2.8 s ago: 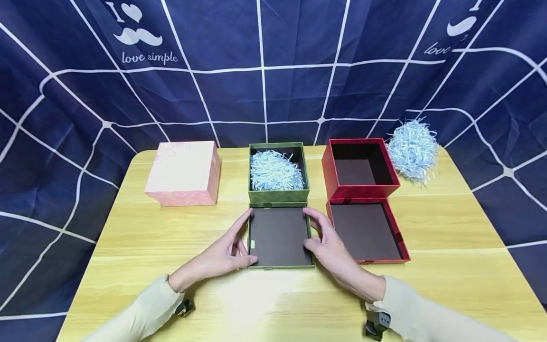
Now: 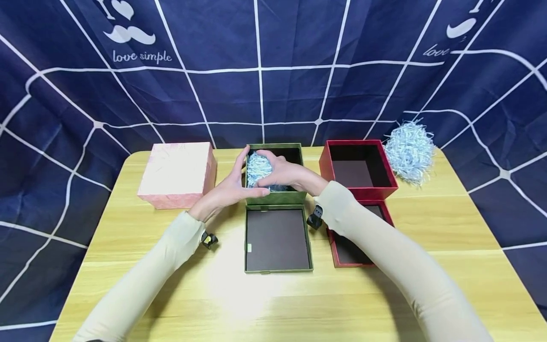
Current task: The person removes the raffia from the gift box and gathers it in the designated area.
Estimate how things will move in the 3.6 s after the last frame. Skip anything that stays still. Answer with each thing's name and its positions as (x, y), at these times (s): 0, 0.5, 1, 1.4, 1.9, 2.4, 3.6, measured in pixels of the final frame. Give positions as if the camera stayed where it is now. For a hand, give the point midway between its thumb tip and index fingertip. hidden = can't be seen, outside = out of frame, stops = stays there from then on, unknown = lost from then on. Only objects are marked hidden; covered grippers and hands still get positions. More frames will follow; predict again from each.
light blue raffia bunch: (261, 171) (258, 173) (259, 174) (260, 174) (264, 171) (270, 165) (330, 130)
right hand: (263, 168) (261, 173) (261, 178) (262, 174) (264, 167) (276, 151) (340, 112)

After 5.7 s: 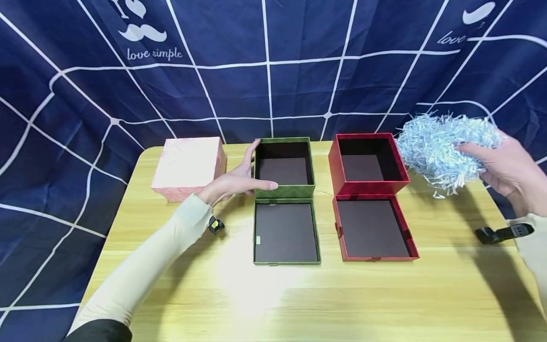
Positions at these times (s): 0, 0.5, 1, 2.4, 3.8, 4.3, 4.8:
light blue raffia bunch: (450, 152) (442, 172) hidden (438, 176) stops
left hand: (275, 160) (275, 160) (275, 161) (264, 155) (217, 160) (188, 160) (163, 158)
right hand: (473, 137) (456, 155) unknown

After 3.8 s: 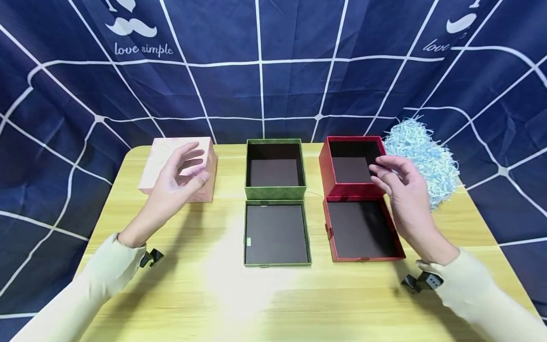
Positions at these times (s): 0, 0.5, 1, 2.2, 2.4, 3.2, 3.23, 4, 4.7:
left hand: (208, 159) (177, 159) (151, 157) (148, 154) (151, 154) (158, 155) (158, 155) (159, 155) (155, 151)
right hand: (389, 163) (341, 163) (296, 159) (212, 160) (210, 157) (209, 156) stops

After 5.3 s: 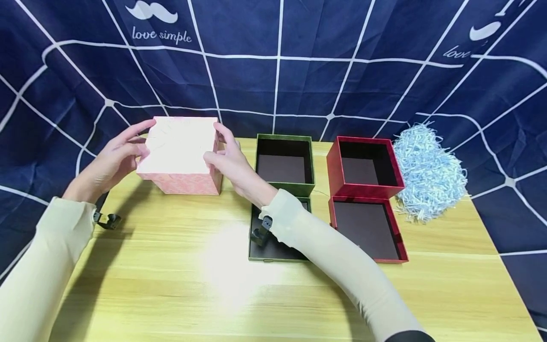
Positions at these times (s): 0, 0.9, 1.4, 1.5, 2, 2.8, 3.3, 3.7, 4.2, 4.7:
pink box lid: (178, 148) (176, 164) (175, 170) (175, 171) (176, 170) (169, 170) (150, 170) (146, 199) (161, 219) (171, 218)
left hand: (157, 134) (148, 143) (142, 163) (142, 167) (138, 173) (133, 176) (131, 185) (119, 187) (132, 208) (144, 218)
right hand: (217, 141) (222, 149) (220, 159) (221, 160) (220, 167) (218, 170) (212, 175) (216, 184) (211, 208) (209, 221)

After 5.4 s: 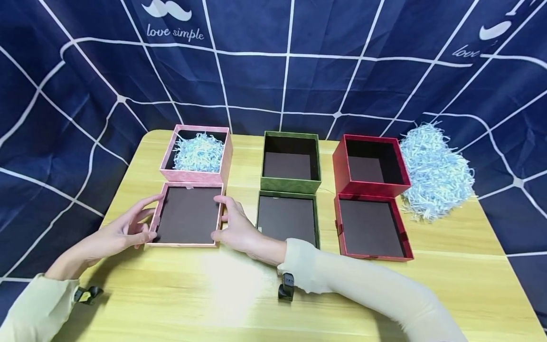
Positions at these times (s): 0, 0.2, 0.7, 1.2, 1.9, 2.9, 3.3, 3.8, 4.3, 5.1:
light blue raffia bunch: (198, 154) (198, 154) (198, 154) (198, 154) (198, 154) (198, 154) (198, 154) (190, 151) (184, 152) hidden
left hand: (165, 216) (167, 217) (170, 218) (165, 212) (162, 181) (178, 146) (184, 143) stops
right hand: (219, 219) (221, 220) (225, 216) (219, 214) (219, 196) (206, 138) (198, 134) (197, 140) (190, 150) unknown

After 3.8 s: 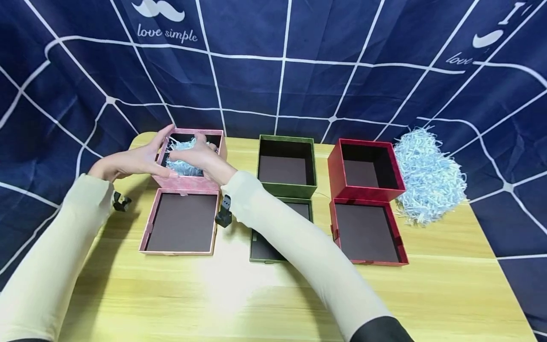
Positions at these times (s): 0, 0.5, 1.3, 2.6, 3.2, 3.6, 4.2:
light blue raffia bunch: (183, 160) (178, 158) hidden (188, 142) (198, 128) (216, 118) (262, 109)
right hand: (190, 143) (183, 154) unknown

